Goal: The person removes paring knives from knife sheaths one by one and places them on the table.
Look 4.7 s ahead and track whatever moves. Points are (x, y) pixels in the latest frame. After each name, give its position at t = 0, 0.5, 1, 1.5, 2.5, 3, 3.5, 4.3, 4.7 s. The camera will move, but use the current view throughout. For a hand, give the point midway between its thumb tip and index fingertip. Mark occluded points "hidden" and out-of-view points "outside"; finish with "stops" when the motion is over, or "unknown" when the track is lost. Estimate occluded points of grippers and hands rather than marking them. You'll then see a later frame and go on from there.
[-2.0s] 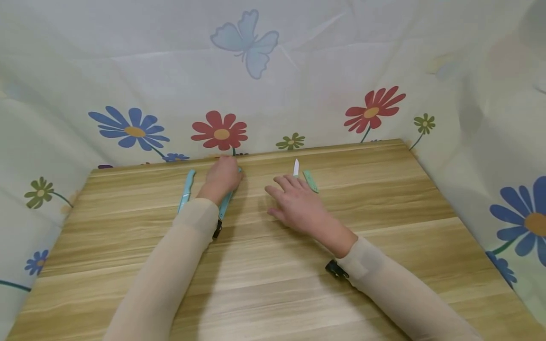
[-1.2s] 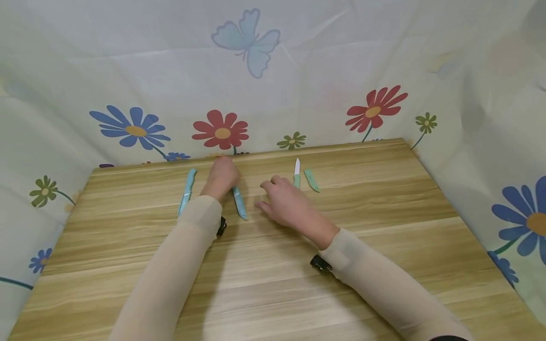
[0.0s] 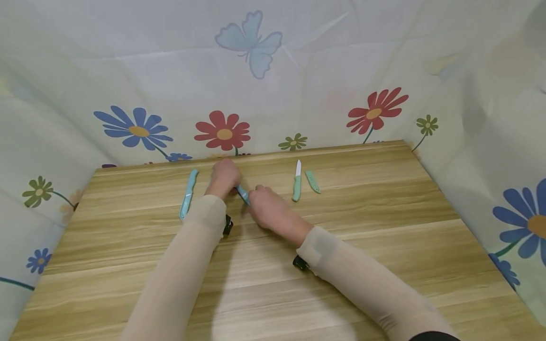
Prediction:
light blue paring knife: (240, 189) (243, 185) (249, 178) (255, 175) (262, 179) (264, 179) (264, 182) stops
light blue knife sheath: (247, 200) (253, 195) (263, 189) (272, 183) (282, 178) (283, 179) (283, 180) (282, 180) (279, 183)
left hand: (228, 180) (233, 180) (233, 165) (235, 163) (239, 174) (240, 175) (241, 177) (254, 179) (256, 183)
right hand: (248, 206) (255, 199) (264, 191) (271, 181) (282, 177) (279, 179) (279, 181) stops

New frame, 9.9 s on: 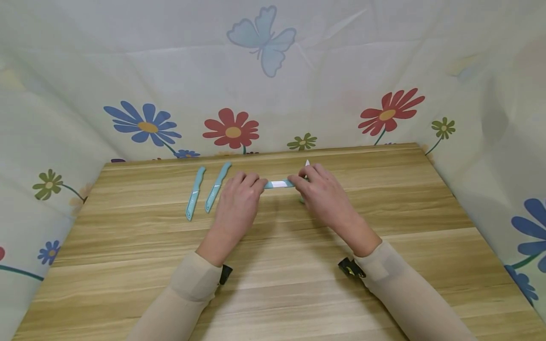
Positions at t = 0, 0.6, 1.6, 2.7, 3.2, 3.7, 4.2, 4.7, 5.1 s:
light blue knife sheath: (290, 184) (291, 184) (292, 182) (294, 183) (294, 182) (296, 182) (297, 181) stops
right hand: (288, 184) (289, 184) (290, 184) (290, 183) (291, 182) (292, 182) (294, 181) (297, 180) (298, 179)

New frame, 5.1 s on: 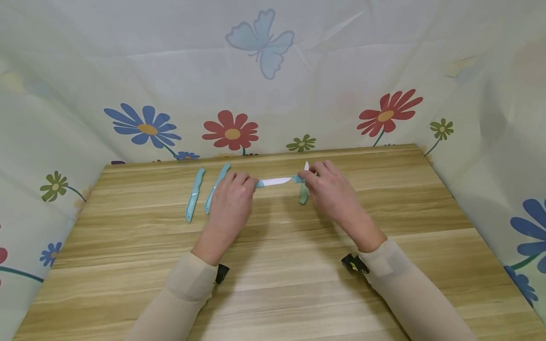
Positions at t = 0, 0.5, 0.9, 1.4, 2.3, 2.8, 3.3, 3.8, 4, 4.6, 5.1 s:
light blue paring knife: (261, 184) (261, 182) (259, 180) (262, 175) (273, 173) (277, 176) (278, 178) (278, 178) stops
light blue knife sheath: (299, 179) (302, 177) (303, 174) (304, 168) (296, 169) (291, 171) hidden hidden hidden hidden hidden
light green paring knife: (305, 185) (305, 185) (305, 185) (305, 185) (305, 185) (305, 185) (305, 185) (310, 166) hidden hidden hidden
left hand: (250, 182) (250, 183) (249, 182) (254, 179) (265, 180) (268, 182) (267, 184) (267, 183) (268, 183) (271, 186) (271, 189)
right hand: (297, 179) (299, 178) (300, 175) (297, 170) (290, 170) (287, 179) (287, 182) (286, 182) (286, 183) (283, 185) (286, 178)

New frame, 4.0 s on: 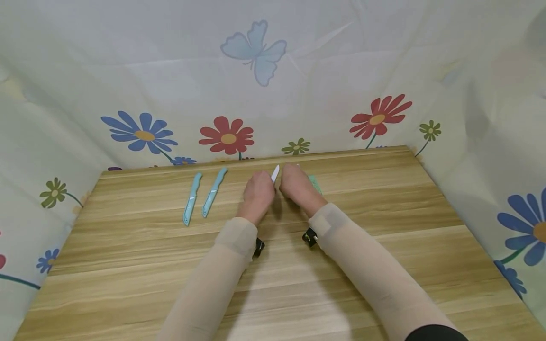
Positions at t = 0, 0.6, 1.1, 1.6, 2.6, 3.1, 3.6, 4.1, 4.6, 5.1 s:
light blue paring knife in sheath: (213, 191) (213, 191) (213, 191) (213, 191) (213, 191) (213, 191) (213, 191) (215, 193) (217, 195) (225, 197)
left hand: (264, 186) (267, 189) (267, 191) (261, 188) (233, 176) (220, 171) (217, 168) (221, 174) (218, 176) (217, 181)
right hand: (281, 185) (278, 188) (281, 180) (282, 177) (269, 190) (258, 197) (249, 204) (247, 207) (245, 207) (240, 208)

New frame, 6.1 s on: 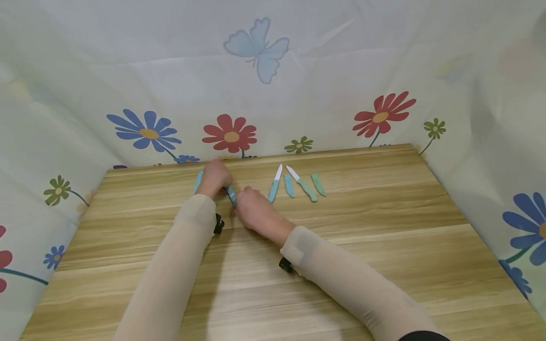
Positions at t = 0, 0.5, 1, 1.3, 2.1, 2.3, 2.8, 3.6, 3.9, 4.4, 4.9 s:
light blue paring knife in sheath: (231, 194) (235, 191) (244, 184) (251, 182) (263, 179) (266, 178) (269, 178) (267, 173) (265, 172) stops
left hand: (220, 181) (222, 179) (227, 172) (228, 164) (237, 167) (239, 169) (242, 175) (250, 180) (249, 178) (252, 176) (259, 179)
right hand: (235, 210) (242, 203) (250, 197) (256, 193) (269, 184) (271, 184) (277, 182) (285, 179) stops

